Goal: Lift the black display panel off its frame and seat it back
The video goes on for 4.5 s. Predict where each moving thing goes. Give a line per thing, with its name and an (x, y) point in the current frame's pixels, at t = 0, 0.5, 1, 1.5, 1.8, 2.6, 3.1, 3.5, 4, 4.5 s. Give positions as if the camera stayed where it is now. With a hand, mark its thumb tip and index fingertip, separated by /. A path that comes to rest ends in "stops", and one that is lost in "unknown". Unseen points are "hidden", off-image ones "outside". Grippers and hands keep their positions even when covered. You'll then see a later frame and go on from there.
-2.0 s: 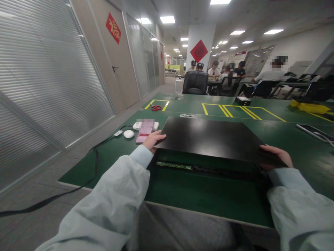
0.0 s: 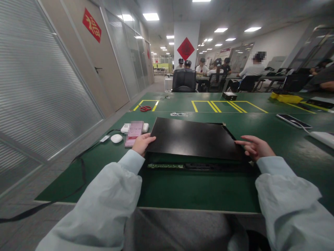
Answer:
left hand: (159, 139)/(157, 136) (159, 141)/(158, 138) (158, 141)/(156, 134) (158, 141)/(156, 135) (158, 143)/(154, 138) (160, 147)/(156, 143) (159, 147)/(157, 143) (159, 146)/(157, 144) (157, 138)/(154, 145) (165, 163)/(169, 148)
right hand: (242, 138)/(243, 137) (237, 140)/(242, 139) (237, 144)/(239, 141) stops

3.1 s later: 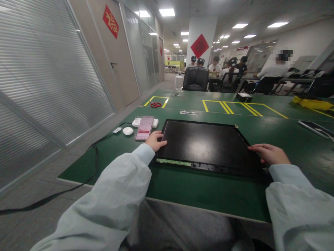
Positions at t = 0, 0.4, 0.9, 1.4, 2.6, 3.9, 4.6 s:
left hand: (168, 143)/(165, 139) (167, 142)/(165, 140) (166, 134)/(163, 141) (173, 159)/(177, 145) (168, 159)/(177, 145) (162, 142)/(167, 136) (165, 134)/(163, 127)
right hand: (250, 148)/(250, 149) (250, 148)/(250, 149) (250, 147)/(250, 149) (251, 147)/(251, 147) (243, 150)/(239, 147) (245, 150)/(244, 147) (246, 150)/(245, 148)

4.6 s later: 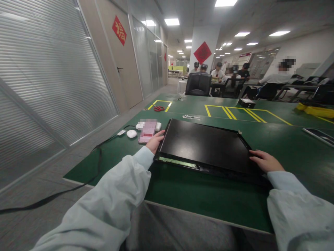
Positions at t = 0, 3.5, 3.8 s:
black display panel: (207, 145) hidden (284, 141)
left hand: (168, 137)/(165, 131) (175, 136)/(171, 150) (176, 137)/(171, 149)

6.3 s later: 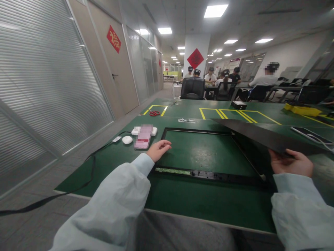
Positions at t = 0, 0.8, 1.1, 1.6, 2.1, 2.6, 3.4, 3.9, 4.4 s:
black display panel: (266, 135) (216, 138) (207, 137) (198, 137) (199, 141) (200, 142) stops
left hand: (172, 147)/(170, 146) (165, 139)/(164, 137) (165, 141)/(164, 135) (162, 139)/(161, 134) (163, 141)/(162, 136) (165, 147)/(160, 142) (165, 148)/(162, 144) stops
right hand: (284, 152)/(289, 147) (267, 150)/(262, 138) (259, 151)/(253, 141) (255, 148)/(256, 140) (254, 144)/(252, 142) unknown

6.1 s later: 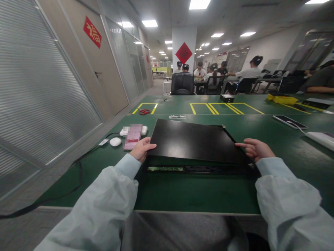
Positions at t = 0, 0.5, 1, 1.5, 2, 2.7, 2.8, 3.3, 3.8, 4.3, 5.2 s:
left hand: (158, 147)/(153, 142) (160, 149)/(155, 142) (157, 142)/(156, 138) (157, 143)/(158, 137) (158, 142)/(159, 137) (158, 143)/(158, 138) (158, 144)/(157, 139) (157, 150)/(157, 145) (156, 150)/(157, 145) (156, 150)/(157, 145) (150, 151)/(153, 136)
right hand: (240, 139)/(246, 141) (235, 144)/(239, 140) unknown

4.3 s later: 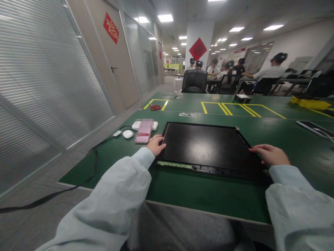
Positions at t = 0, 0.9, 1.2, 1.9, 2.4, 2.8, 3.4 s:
left hand: (165, 146)/(166, 141) (159, 146)/(163, 132) (159, 146)/(162, 133) (163, 139)/(162, 130) (166, 137)/(161, 130) (166, 135)/(165, 132) (171, 142)/(168, 137)

